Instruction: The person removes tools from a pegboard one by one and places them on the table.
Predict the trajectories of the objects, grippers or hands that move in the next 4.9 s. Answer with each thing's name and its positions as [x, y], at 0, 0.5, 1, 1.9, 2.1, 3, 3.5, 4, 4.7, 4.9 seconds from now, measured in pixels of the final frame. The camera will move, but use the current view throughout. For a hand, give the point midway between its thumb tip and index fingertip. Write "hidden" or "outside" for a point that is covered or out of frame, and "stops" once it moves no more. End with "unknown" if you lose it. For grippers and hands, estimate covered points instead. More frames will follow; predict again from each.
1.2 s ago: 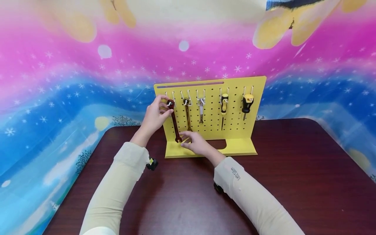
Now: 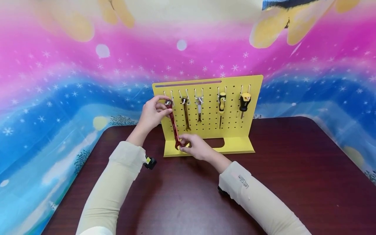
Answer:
red combination wrench: [174, 125] [174, 127] [172, 129] [176, 142] [176, 146] [179, 168] [179, 175] [179, 179] [177, 182] [177, 182]
left hand: [173, 104] [172, 105] [170, 106] [174, 119] [176, 123] [180, 146] [180, 154] [181, 159] stops
right hand: [179, 144] [180, 145] [179, 147] [182, 164] [182, 169] [184, 191] [185, 199] [184, 202] stops

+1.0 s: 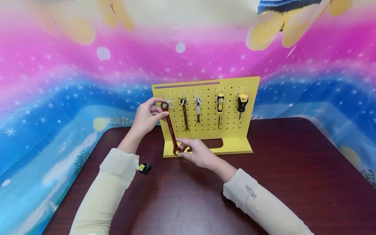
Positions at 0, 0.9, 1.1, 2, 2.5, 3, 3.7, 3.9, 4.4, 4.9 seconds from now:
red combination wrench: [171, 129] [175, 142] [175, 146] [178, 167] [178, 175] [178, 179] [176, 181] stops
left hand: [169, 107] [173, 120] [175, 123] [179, 146] [179, 155] [180, 160] [178, 162] stops
right hand: [178, 147] [181, 164] [181, 169] [183, 190] [184, 198] [183, 201] [181, 203] [181, 203] [182, 206] [181, 207]

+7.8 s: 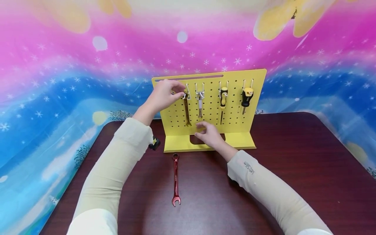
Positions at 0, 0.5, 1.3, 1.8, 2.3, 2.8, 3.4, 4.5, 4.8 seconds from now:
gold combination wrench: [187, 110] [188, 111] [189, 114] [188, 116] [188, 117] [187, 119] [186, 124] [189, 142] [190, 148]
left hand: [187, 91] [186, 91] [188, 93] [187, 94] [187, 95] [185, 96] [185, 100] [188, 118] [189, 124]
right hand: [197, 129] [193, 128] [193, 133] [193, 134] [192, 137] [191, 140] [191, 148] [195, 168] [195, 173]

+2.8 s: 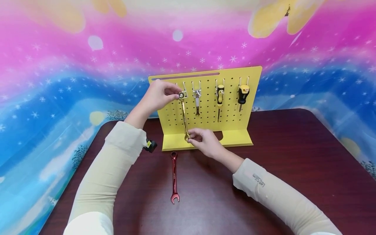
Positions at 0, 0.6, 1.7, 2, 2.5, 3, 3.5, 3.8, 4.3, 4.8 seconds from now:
gold combination wrench: [184, 117] [183, 122] [187, 140] [187, 146] [188, 153] [190, 161] [190, 168] [190, 170] [190, 172] [190, 174]
left hand: [182, 94] [182, 98] [186, 117] [186, 122] [187, 130] [188, 139] [187, 147] [188, 149] [187, 152] [188, 153]
right hand: [189, 138] [188, 145] [193, 166] [193, 171] [194, 178] [197, 186] [198, 191] [199, 193] stops

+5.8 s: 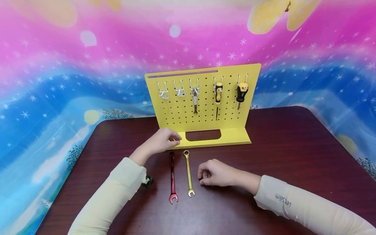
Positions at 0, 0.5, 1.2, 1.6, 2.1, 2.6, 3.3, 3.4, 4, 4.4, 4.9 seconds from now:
small silver wrench: [195, 101] [195, 101] [195, 101] [195, 101] [195, 101] [195, 101] [195, 103] [196, 103] [196, 105] [197, 108] [198, 109]
left hand: [182, 142] [180, 118] [185, 90] [192, 84] [197, 85] [198, 87] [200, 88] [201, 89] stops
right hand: [203, 183] [207, 163] [206, 141] [203, 130] [201, 119] [201, 116] [200, 116] [199, 117] [197, 120] [198, 123] [199, 126]

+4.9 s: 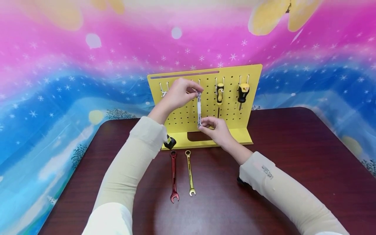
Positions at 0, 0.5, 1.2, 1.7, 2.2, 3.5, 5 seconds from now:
small silver wrench: [199, 109] [200, 109] [203, 116] [203, 126] [204, 136] [204, 160] [204, 167]
left hand: [203, 92] [203, 91] [205, 97] [206, 108] [205, 118] [205, 144] [205, 152]
right hand: [200, 126] [201, 127] [205, 133] [207, 145] [208, 155] [211, 179] [211, 185]

